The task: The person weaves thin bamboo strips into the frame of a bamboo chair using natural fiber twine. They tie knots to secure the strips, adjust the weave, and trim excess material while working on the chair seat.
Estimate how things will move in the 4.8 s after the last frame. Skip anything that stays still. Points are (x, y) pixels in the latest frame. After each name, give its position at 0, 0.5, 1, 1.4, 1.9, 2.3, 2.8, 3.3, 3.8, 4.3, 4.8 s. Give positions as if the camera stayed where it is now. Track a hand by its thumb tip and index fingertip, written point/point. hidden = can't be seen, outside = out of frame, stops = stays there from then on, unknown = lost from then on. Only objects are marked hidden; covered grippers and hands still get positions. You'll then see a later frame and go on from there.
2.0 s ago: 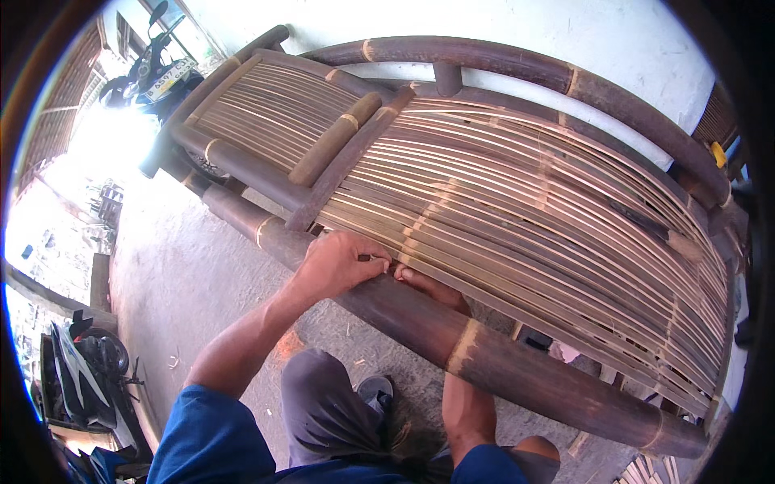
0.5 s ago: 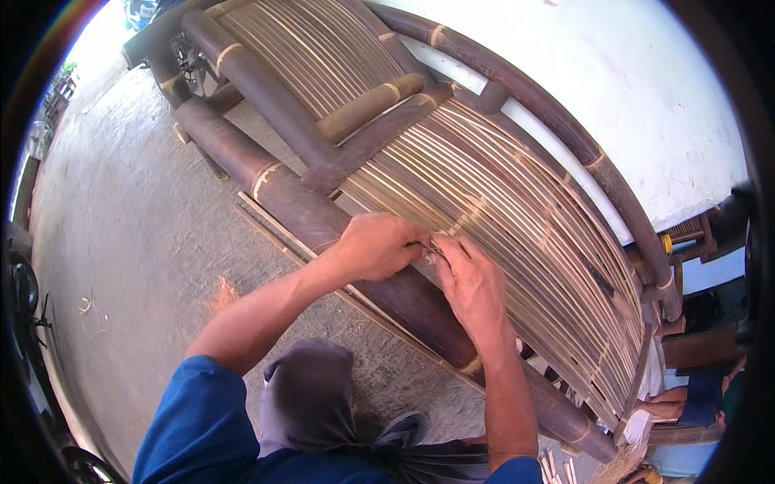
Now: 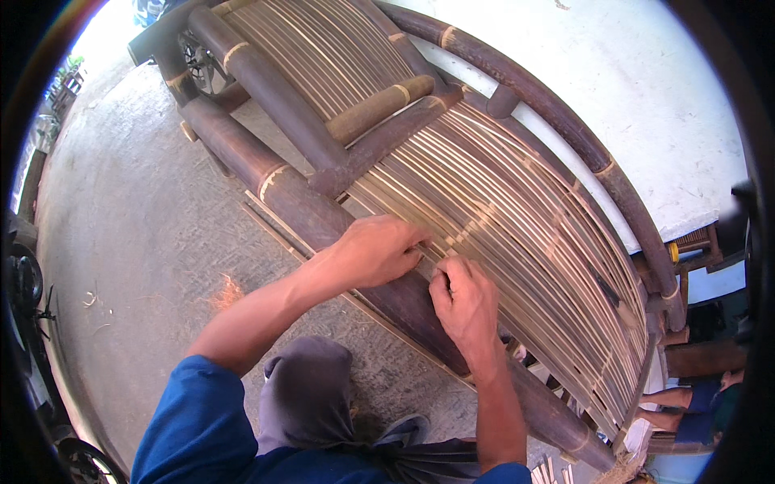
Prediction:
orange twine binding strand: (435, 257) (409, 276) (424, 294) (409, 290) (410, 289) (411, 287) (407, 292) (404, 292) (420, 289) (422, 294) (415, 286)
left hand: (417, 254)/(421, 242) (384, 281)/(390, 284) (423, 314)/(427, 305) (399, 298)/(404, 309) (406, 292)/(410, 311) (408, 304)/(402, 316) (397, 307)/(394, 309) (394, 302)/(398, 314) (416, 308)/(414, 314) (415, 313)/(412, 305) (412, 301)/(408, 297)
right hand: (437, 271)/(443, 272) (425, 305)/(429, 303) (431, 313)/(435, 313) (418, 304)/(413, 305) (418, 299)/(405, 294) (418, 301)/(419, 293) (414, 304)/(421, 300) (410, 308)/(404, 304) (428, 295)/(424, 304) (432, 310)/(436, 310) (422, 322)/(440, 282)

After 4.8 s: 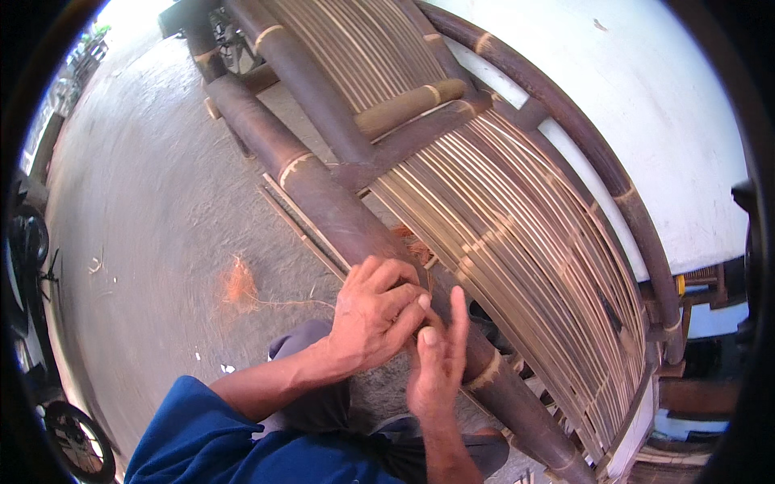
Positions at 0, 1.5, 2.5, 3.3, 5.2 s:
tangled bundle of orange twine: (240, 284) (240, 284) (240, 284) (240, 284) (259, 232)
orange twine binding strand: (427, 290) (426, 291) hidden hidden (474, 307)
left hand: (423, 305)/(420, 300) (421, 255)/(405, 254) (319, 184)/(328, 194) (259, 263)/(262, 267) (258, 230)/(273, 232)
right hand: (431, 326)/(452, 289) (458, 383)/(440, 381) (583, 452)/(573, 441) (538, 427)/(539, 420) (679, 393)/(674, 395)

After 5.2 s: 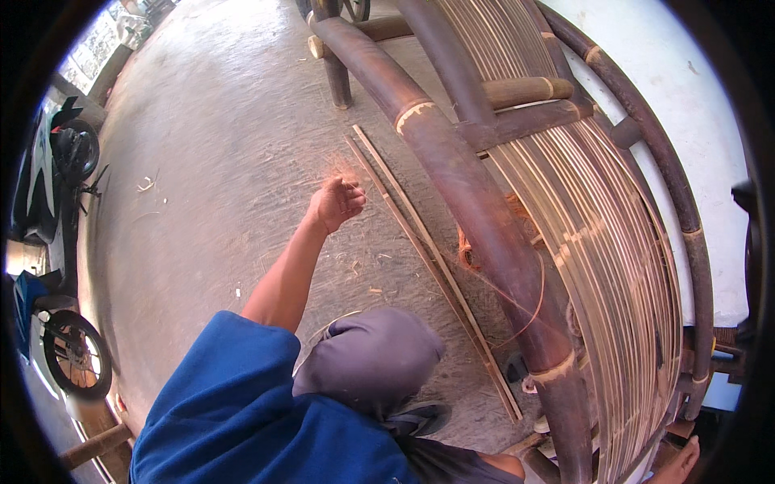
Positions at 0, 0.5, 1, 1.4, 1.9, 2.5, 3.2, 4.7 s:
tangled bundle of orange twine: (344, 177) (370, 226) (341, 223) (335, 230) (382, 241) (417, 259) (364, 226) (414, 244)
orange twine binding strand: (533, 309) (539, 305) (540, 307) (538, 304) (536, 305) (537, 294) stops
left hand: (341, 176)/(355, 183) (360, 236)/(359, 212) (320, 198)/(318, 199) (313, 179)/(318, 179) (358, 186)/(364, 192) (407, 263)/(411, 249) (333, 215)/(337, 212) (398, 218)/(402, 222)
right hand: (696, 439)/(691, 441) (693, 458)/(694, 449) unknown

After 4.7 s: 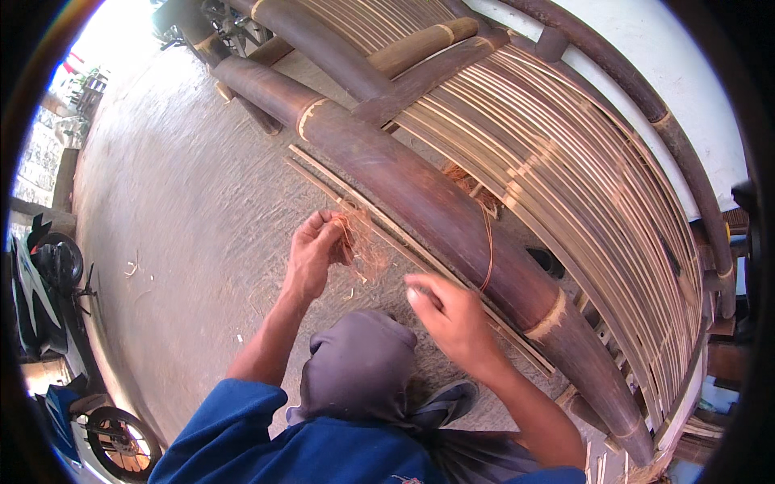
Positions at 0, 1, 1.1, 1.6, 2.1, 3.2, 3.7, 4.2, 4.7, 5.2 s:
tangled bundle of orange twine: (358, 240) (366, 244) (367, 242) (362, 251) (368, 246) (257, 222) (252, 213) (309, 220) (363, 240) (377, 241)
left hand: (337, 220)/(344, 223) (356, 242)/(361, 246) (357, 243)/(361, 247) (356, 242)/(359, 246) (360, 250)/(362, 253) (237, 207)/(240, 209) (233, 193)/(238, 194) (295, 212)/(297, 196) (357, 258)/(360, 208) (361, 252)/(352, 210)
right hand: (413, 298)/(411, 285) (367, 263)/(371, 257) (366, 267)/(370, 261) (386, 262)/(390, 254) (375, 261)/(374, 264) (460, 332)/(462, 313) (685, 407)/(688, 410) (540, 378)/(534, 365) (373, 252)/(375, 256) (412, 241)/(403, 247)

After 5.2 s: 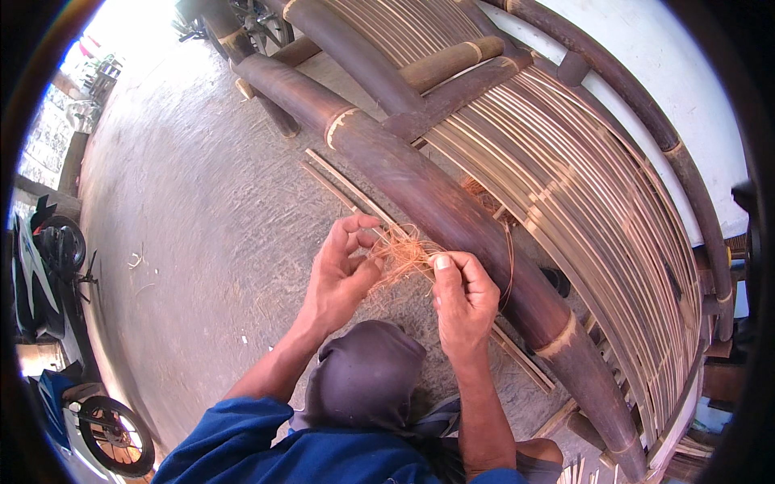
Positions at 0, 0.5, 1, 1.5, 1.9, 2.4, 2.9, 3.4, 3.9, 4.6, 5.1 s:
tangled bundle of orange twine: (402, 257) (426, 260) (423, 278) (409, 265) (410, 262) (408, 292) (404, 286) (374, 290) (376, 282) (399, 261) (294, 225)
left hand: (385, 266)/(379, 223) (403, 260)/(406, 259) (396, 270)/(409, 275) (387, 265)/(408, 254) (367, 244)/(375, 222) (397, 271)/(402, 272) (393, 267)/(397, 266) (368, 260)/(375, 256) (365, 255)/(369, 252) (365, 265)/(379, 231) (280, 209)/(289, 205)
right hand: (437, 259)/(427, 264) (478, 250)/(466, 256) (527, 245)/(525, 238) (420, 277)/(430, 270) (428, 272)/(422, 265) (439, 278)/(439, 263) (422, 282)/(429, 277) (522, 244)/(498, 256) (539, 214)/(525, 224) (434, 255)/(428, 269) (578, 211)/(556, 219)

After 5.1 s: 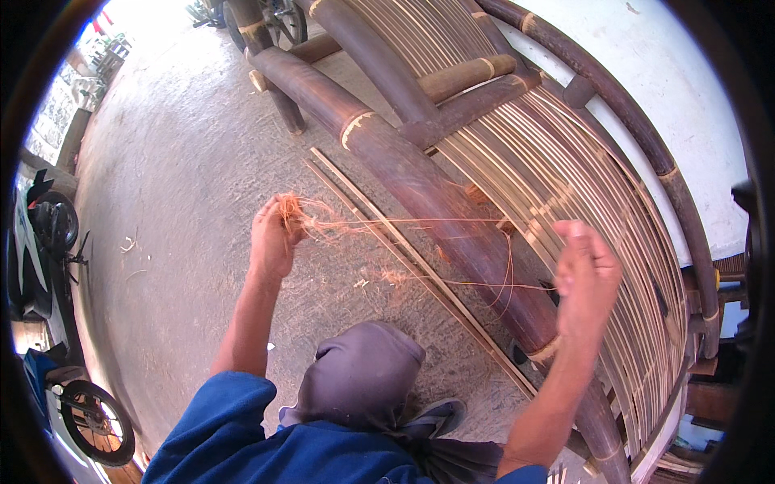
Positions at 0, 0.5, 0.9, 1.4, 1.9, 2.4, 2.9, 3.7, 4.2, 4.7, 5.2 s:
tangled bundle of orange twine: (305, 219) (281, 212) (286, 204) (378, 238) (392, 261) (393, 252) (416, 263) (334, 224) (323, 213) (342, 258) (355, 273)
left hand: (287, 203)/(297, 200) (258, 200)/(267, 203) (268, 188)/(282, 192) (366, 216)/(382, 217) (367, 258)/(371, 256) (386, 234)/(385, 223) (379, 269)/(383, 257) (299, 200)/(303, 212) (309, 196)/(301, 208) (349, 261)/(334, 251) (337, 254)/(329, 263)
right hand: (576, 226)/(555, 231) (718, 271)/(708, 266) (729, 301)/(726, 294) (441, 266)/(443, 244) (459, 229)/(460, 222) (422, 261)/(416, 256) (480, 234)/(468, 235) (542, 263)/(537, 251) (692, 245)/(688, 229) (722, 218)/(721, 210) (718, 238)/(716, 233)

